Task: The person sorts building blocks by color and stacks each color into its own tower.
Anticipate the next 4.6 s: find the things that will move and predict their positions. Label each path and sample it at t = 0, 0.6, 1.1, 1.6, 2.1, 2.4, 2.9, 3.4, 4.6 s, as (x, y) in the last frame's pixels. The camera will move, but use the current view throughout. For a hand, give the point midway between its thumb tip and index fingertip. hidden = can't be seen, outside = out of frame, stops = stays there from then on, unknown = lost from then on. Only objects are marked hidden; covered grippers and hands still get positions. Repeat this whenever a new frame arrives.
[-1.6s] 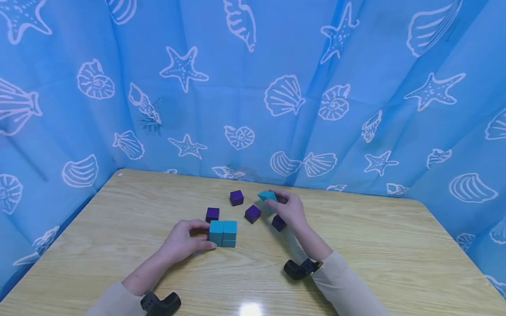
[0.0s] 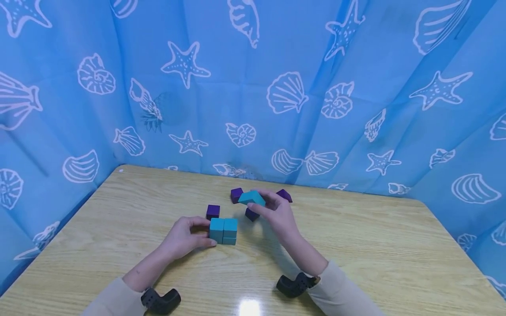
teal triangular block: (251, 197) (236, 207) (228, 213) (225, 217) stops
left hand: (220, 233) (220, 232) (221, 232) (220, 232) (220, 232) (220, 232) (220, 233) (216, 233) (215, 209)
right hand: (255, 198) (240, 207) (232, 213) (229, 216) (227, 218) (227, 219) (226, 221) (233, 209) (225, 204)

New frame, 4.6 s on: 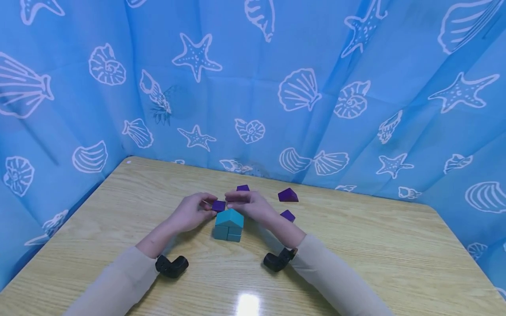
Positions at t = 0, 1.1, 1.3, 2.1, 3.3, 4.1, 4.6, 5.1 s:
purple cube: (219, 206) (224, 199) (226, 197) (252, 195) (285, 223) (283, 234) stops
left hand: (221, 205) (225, 200) (228, 196) (254, 194) (287, 221) (286, 234) stops
right hand: (231, 201) (232, 198) (235, 195) (263, 193) (294, 222) (292, 233) stops

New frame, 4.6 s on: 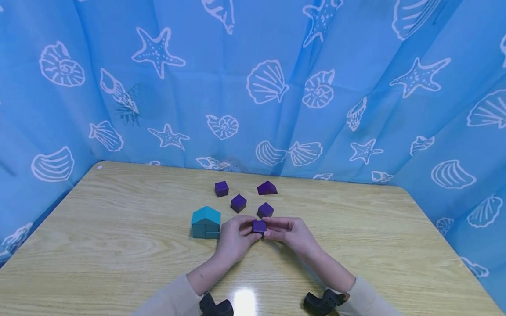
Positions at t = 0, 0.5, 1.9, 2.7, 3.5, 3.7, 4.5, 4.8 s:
purple cube: (266, 211) (266, 211) (266, 211) (275, 221) (272, 226) stops
right hand: (268, 226) (269, 223) (271, 211) (279, 220) stops

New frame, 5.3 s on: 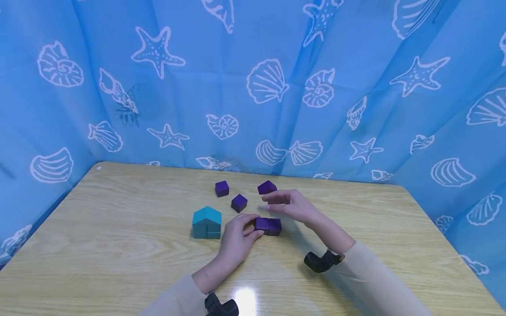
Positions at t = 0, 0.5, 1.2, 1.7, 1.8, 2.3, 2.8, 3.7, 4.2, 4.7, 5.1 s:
purple cube: (239, 203) (239, 203) (239, 203) (238, 203) (238, 203) (239, 200) (251, 195) (266, 210) (265, 219) stops
right hand: (270, 203) (254, 197) (246, 198) (245, 200) (246, 200) (246, 197) (258, 195) (275, 209) (274, 217) stops

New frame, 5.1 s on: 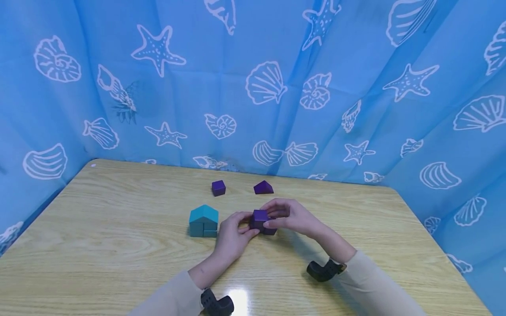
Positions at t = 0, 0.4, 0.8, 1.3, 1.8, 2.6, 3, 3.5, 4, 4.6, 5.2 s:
purple cube: (218, 188) (218, 188) (218, 188) (218, 188) (218, 188) (218, 188) (219, 189) (219, 190) (222, 189) (235, 183) (249, 181)
right hand: (268, 217) (268, 218) (267, 216) (261, 197) (246, 185) (230, 184) (224, 186) (224, 188) (226, 190) (240, 183) (254, 181)

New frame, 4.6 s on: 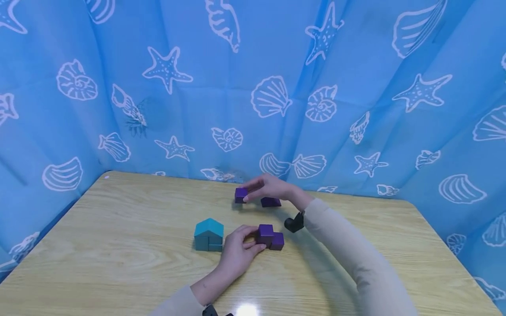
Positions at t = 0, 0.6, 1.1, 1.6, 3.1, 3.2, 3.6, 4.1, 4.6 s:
purple cube: (241, 195) (255, 193) (263, 199) (274, 206) (280, 231) stops
right hand: (247, 194) (260, 193) (269, 199) (279, 207) (286, 232) (285, 233) (285, 233) (284, 228) (291, 205)

